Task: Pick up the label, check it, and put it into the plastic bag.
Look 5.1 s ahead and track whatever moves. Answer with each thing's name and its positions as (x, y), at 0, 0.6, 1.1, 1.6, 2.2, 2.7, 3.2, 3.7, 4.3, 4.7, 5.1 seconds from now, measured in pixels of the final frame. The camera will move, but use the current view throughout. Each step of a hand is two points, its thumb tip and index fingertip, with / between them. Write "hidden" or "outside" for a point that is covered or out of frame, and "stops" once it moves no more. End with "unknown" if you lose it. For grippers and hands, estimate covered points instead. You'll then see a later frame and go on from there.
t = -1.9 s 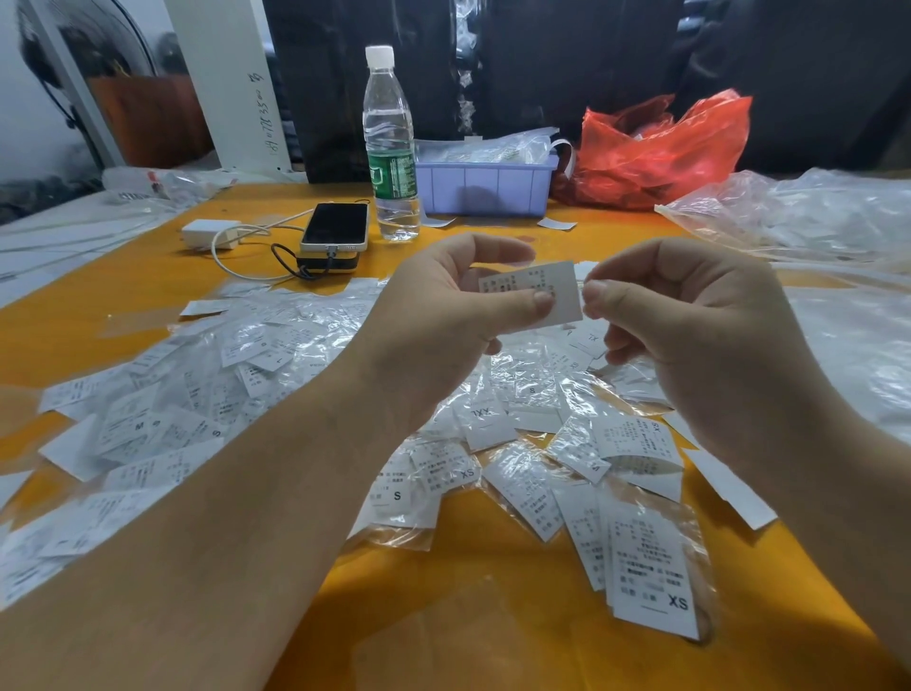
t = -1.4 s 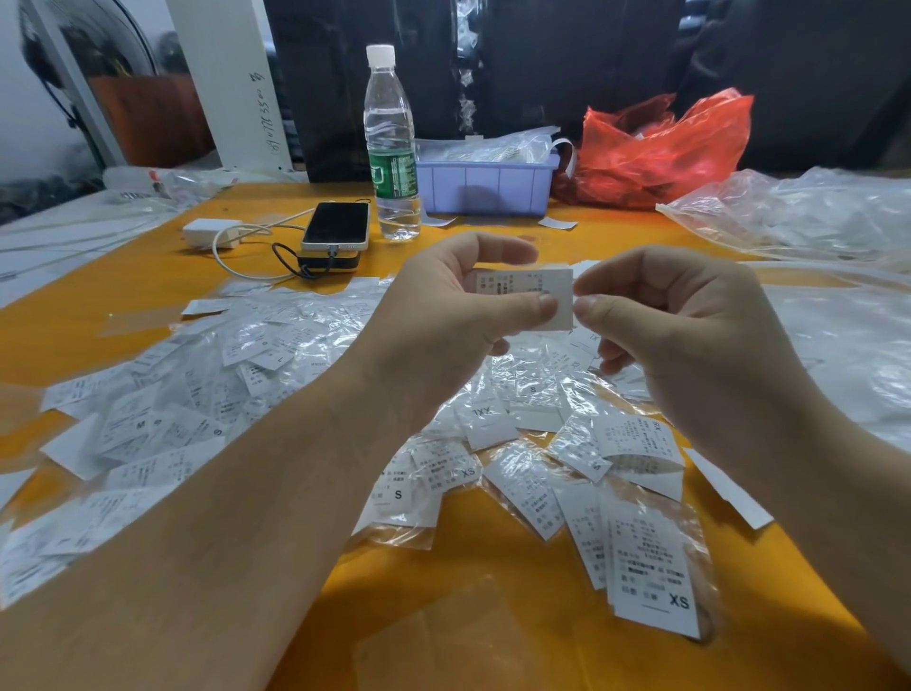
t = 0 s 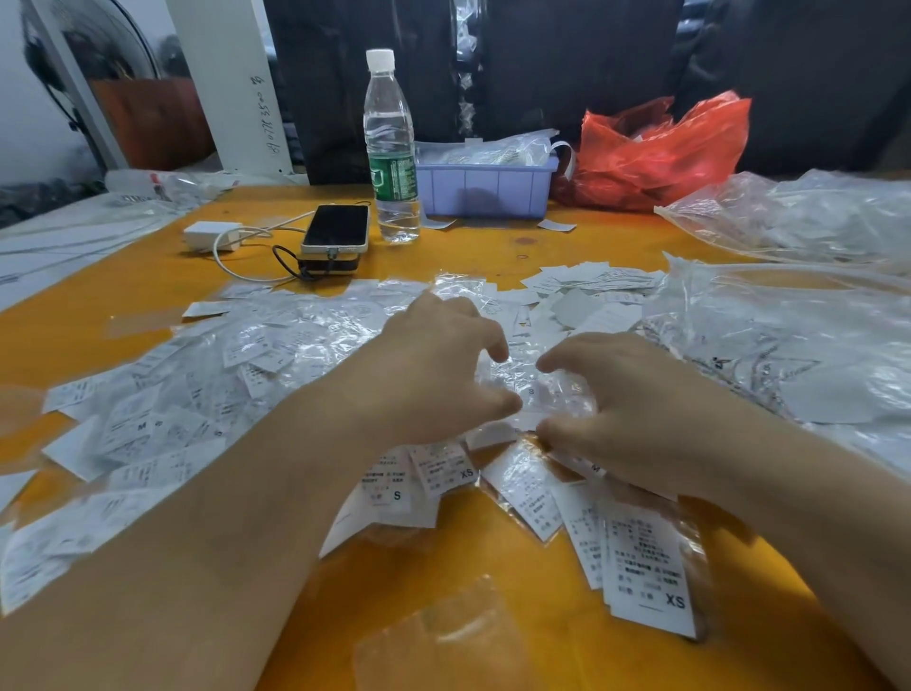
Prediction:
white printed size label: (524, 413) (546, 411) (538, 405) (530, 394) (534, 381) (549, 349) (534, 318) (538, 303) (536, 287) (531, 326) (523, 307)
left hand: (531, 394)/(517, 350) (551, 406)/(550, 359) (540, 404)/(539, 362) (529, 395)/(532, 368) (538, 398)/(533, 372) (557, 347)/(549, 352) (523, 298)/(516, 308) (552, 305)/(544, 323) (554, 295)/(550, 310) (524, 319)/(554, 315) (546, 302)/(552, 292)
right hand: (533, 413)/(523, 352) (545, 397)/(526, 387) (539, 397)/(526, 369) (523, 400)/(530, 386) (539, 378)/(539, 384) (521, 373)/(536, 369) (537, 338)/(536, 346) (552, 334)/(566, 365) (547, 313)/(549, 346) (540, 318)/(533, 375) (539, 325)/(554, 342)

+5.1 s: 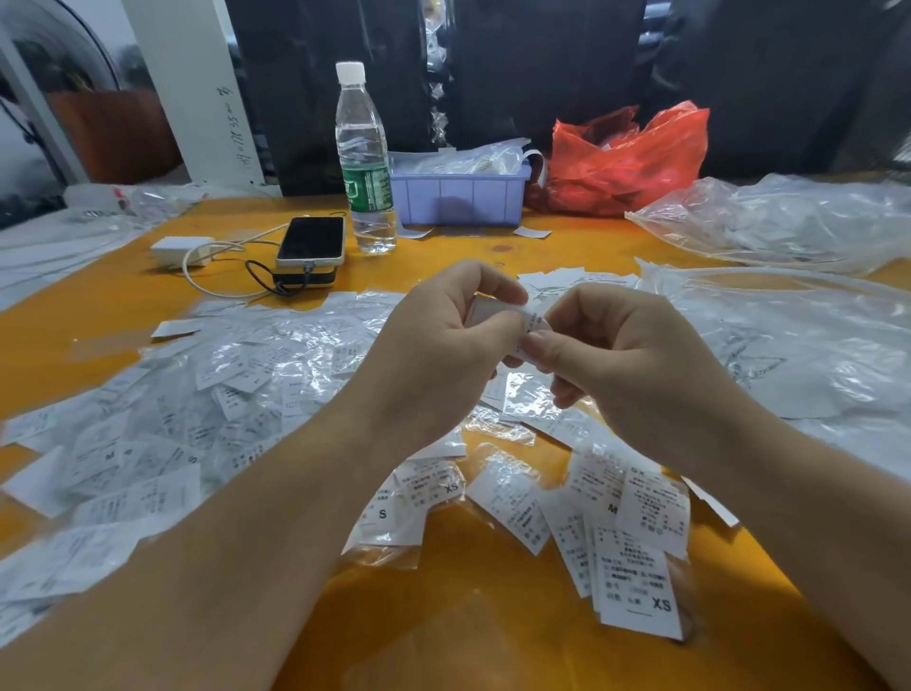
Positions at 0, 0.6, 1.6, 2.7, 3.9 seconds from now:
white printed size label: (503, 318) (513, 334) (548, 348) (608, 403) hidden
small clear plastic bag: hidden hidden hidden (761, 452) (536, 376)
bunch of small clear plastic bags: hidden hidden hidden (773, 461) (550, 390)
left hand: (524, 311)/(530, 302) (508, 305)/(530, 317) (549, 321)/(496, 361) (607, 381)/(541, 414) (536, 317)/(538, 343)
right hand: (519, 335)/(534, 351) (518, 342)/(532, 352) (610, 342)/(605, 355) (835, 423)/(786, 407) (555, 334)/(543, 291)

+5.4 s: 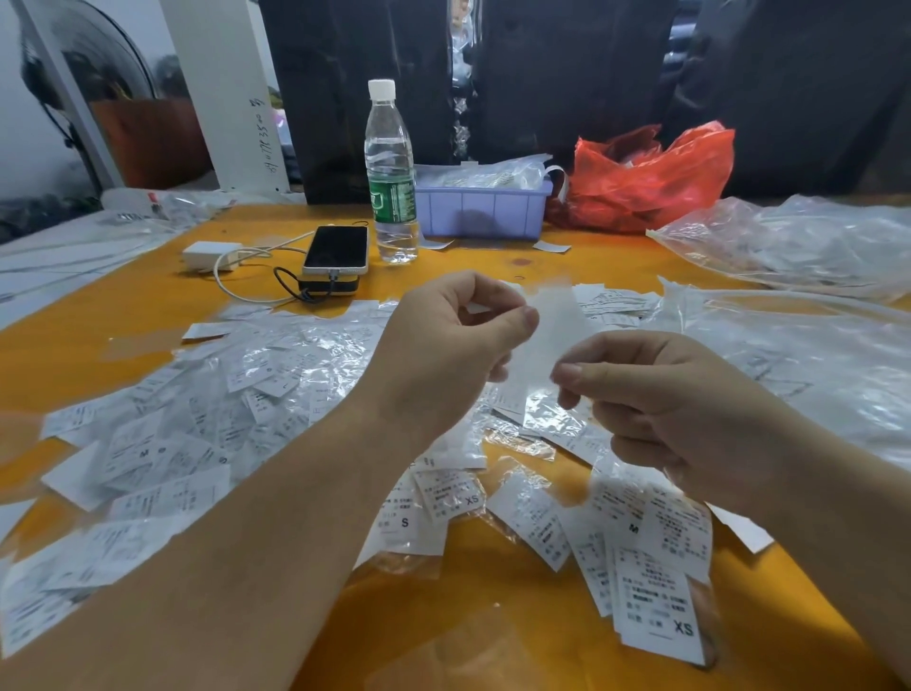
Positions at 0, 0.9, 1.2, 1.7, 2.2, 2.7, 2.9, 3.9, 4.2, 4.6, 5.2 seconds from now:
small clear plastic bag: (547, 342) (551, 328) (539, 336) (531, 347) (552, 359) (574, 329) (568, 325) (581, 340) (574, 358) (574, 366) (595, 365)
bunch of small clear plastic bags: (555, 356) (576, 342) (620, 385) (640, 410) (646, 423) (649, 419) (653, 421) (662, 426) (673, 406) (658, 417) (657, 400)
left hand: (534, 314)/(527, 316) (503, 282)/(513, 307) (499, 283)/(510, 306) (511, 298)/(512, 325) (534, 317)/(519, 344) (590, 345)/(576, 374) (552, 349)/(562, 359) (565, 354)/(565, 366) (555, 365)/(553, 377) (570, 351)/(552, 377) (527, 333)/(518, 255)
right hand: (558, 389)/(545, 395) (577, 373)/(607, 367) (636, 388)/(612, 385) (606, 382)/(630, 362) (540, 366)/(553, 400) (580, 354)/(594, 372) (580, 351)/(581, 370) (586, 344)/(582, 355) (597, 333)/(577, 354) (578, 374)/(571, 384) (587, 337)/(640, 387)

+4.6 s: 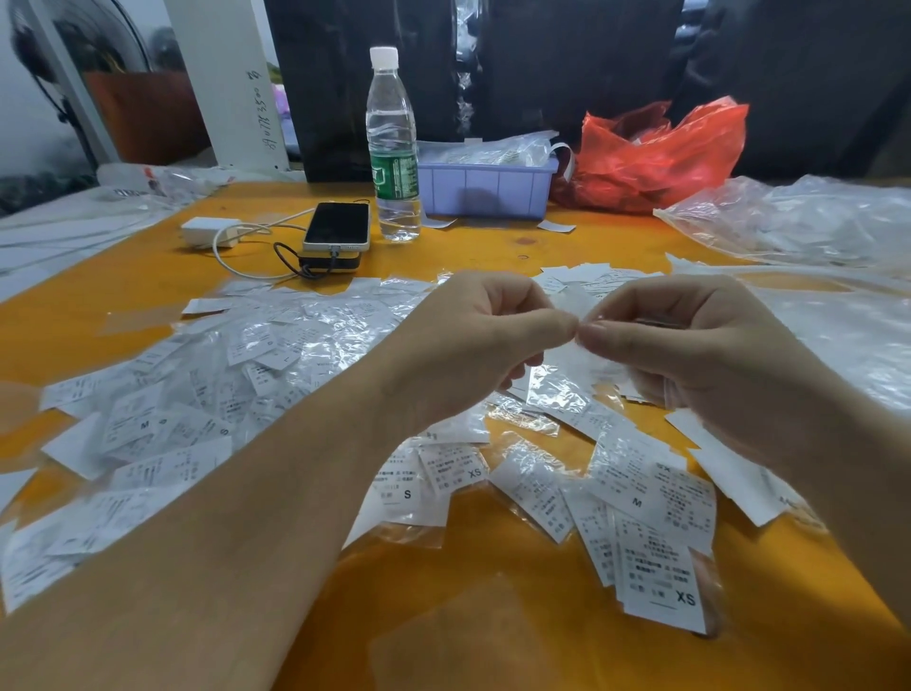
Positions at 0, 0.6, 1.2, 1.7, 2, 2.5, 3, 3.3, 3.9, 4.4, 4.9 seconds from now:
white printed size label: hidden (534, 300) (553, 290) (520, 266) (531, 280) (538, 294) (539, 303) (540, 313) (538, 324) (533, 326) (526, 301)
small clear plastic bag: (581, 339) (602, 338) (602, 343) (600, 369) (600, 369) (598, 362) (598, 365) (600, 367) (600, 365) (590, 375) (585, 374)
bunch of small clear plastic bags: (666, 389) (665, 373) (659, 376) (642, 388) (643, 389) (649, 382) (648, 385) (650, 385) (651, 384) (655, 401) (651, 398)
left hand: (576, 324)/(558, 350) (532, 307)/(524, 227) (564, 321)/(576, 313) (534, 297)/(552, 281) (542, 313)/(559, 293) (554, 331)/(566, 310) (548, 345)/(563, 327) (542, 354)/(563, 333) (569, 333)/(555, 336) (575, 346)/(554, 337) (560, 322)/(555, 321)
right hand: (586, 345)/(578, 356) (594, 311)/(649, 359) (590, 316)/(638, 365) (573, 343)/(583, 373) (582, 340)/(585, 368) (585, 338)/(582, 356) (589, 334)/(578, 357) (589, 336)/(579, 358) (581, 326)/(581, 354) (578, 351)/(571, 370) (569, 349)/(571, 366)

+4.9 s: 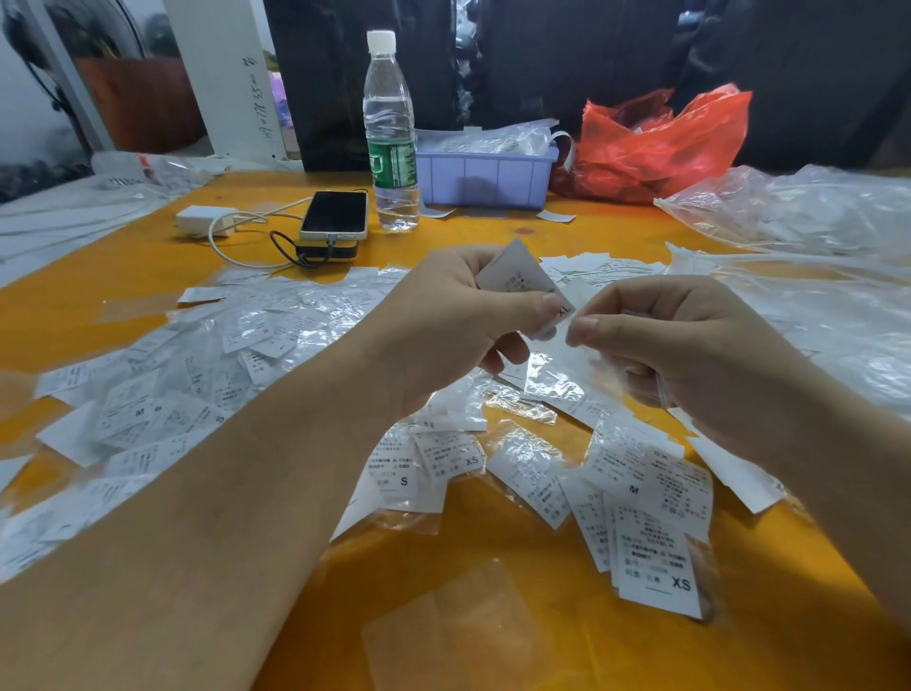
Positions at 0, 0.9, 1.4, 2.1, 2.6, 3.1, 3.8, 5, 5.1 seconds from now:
white printed size label: (524, 288) (521, 270) (526, 275) (527, 276) (529, 293) (529, 304) (541, 317) (562, 266) (559, 263)
small clear plastic bag: (584, 360) (589, 378) (587, 373) (590, 370) (589, 363) (590, 357) (592, 361) (600, 336) (601, 336)
bunch of small clear plastic bags: (649, 385) (642, 393) (643, 391) (645, 389) (643, 381) (642, 371) (642, 373) (653, 358) (653, 358)
left hand: (558, 309)/(553, 308) (556, 298)/(549, 282) (562, 308)/(561, 294) (567, 303)/(569, 293) (563, 325)/(559, 308) (564, 343)/(553, 321) (552, 304)/(556, 331) (583, 292)/(575, 293) (588, 312)/(576, 305)
right hand: (567, 335)/(569, 353) (567, 358)/(561, 365) (576, 354)/(563, 368) (580, 358)/(562, 367) (575, 345)/(567, 356) (566, 329)/(569, 346) (566, 326)/(571, 351) (594, 299)/(579, 320) (594, 296)/(580, 318)

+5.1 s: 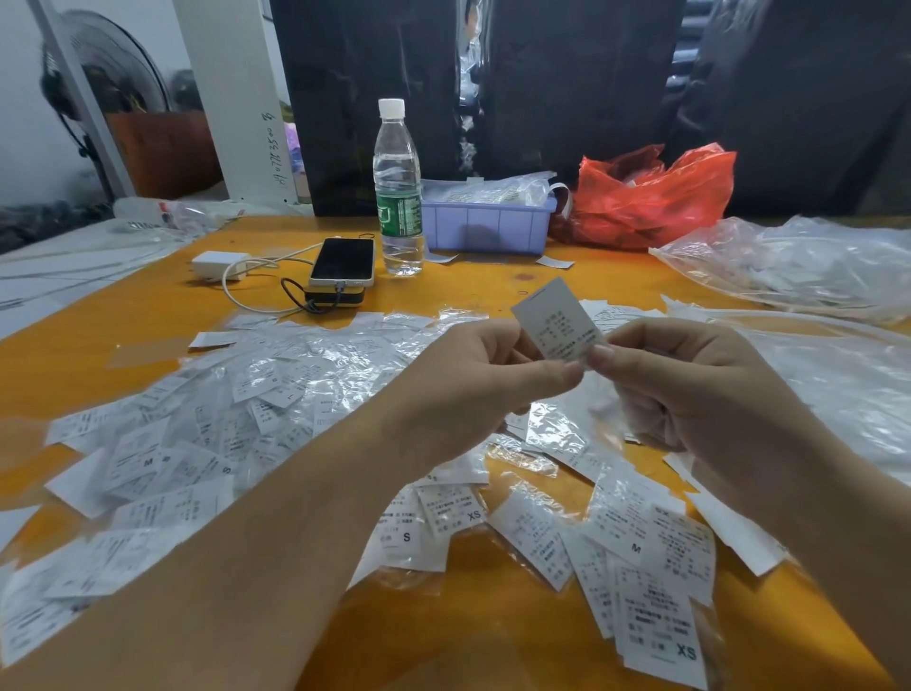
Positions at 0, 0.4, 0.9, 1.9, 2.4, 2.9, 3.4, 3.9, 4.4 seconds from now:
white printed size label: (558, 323) (561, 331) (567, 356) (593, 398) (577, 384) (581, 398) (585, 409) (549, 473) (549, 507)
small clear plastic bag: (599, 395) (594, 395) (592, 394) (597, 403) (587, 397) (584, 402) (587, 412) (549, 474) (547, 505)
bunch of small clear plastic bags: (651, 417) (650, 425) (647, 428) (644, 426) (639, 429) (642, 432) (642, 436) (635, 433) (625, 434)
left hand: (586, 371)/(575, 361) (560, 352)/(559, 350) (540, 326)/(561, 339) (571, 362)/(583, 384) (547, 349)/(559, 371) (556, 344)/(570, 366) (574, 355)/(574, 358) (553, 419)/(543, 423) (556, 421)/(548, 408)
right hand: (592, 357)/(579, 375) (587, 365)/(575, 379) (586, 364)/(577, 385) (587, 364)/(560, 376) (563, 380)/(562, 396) (577, 381)/(564, 403) (571, 384)/(558, 400) (565, 384)/(573, 407) (564, 375)/(561, 396)

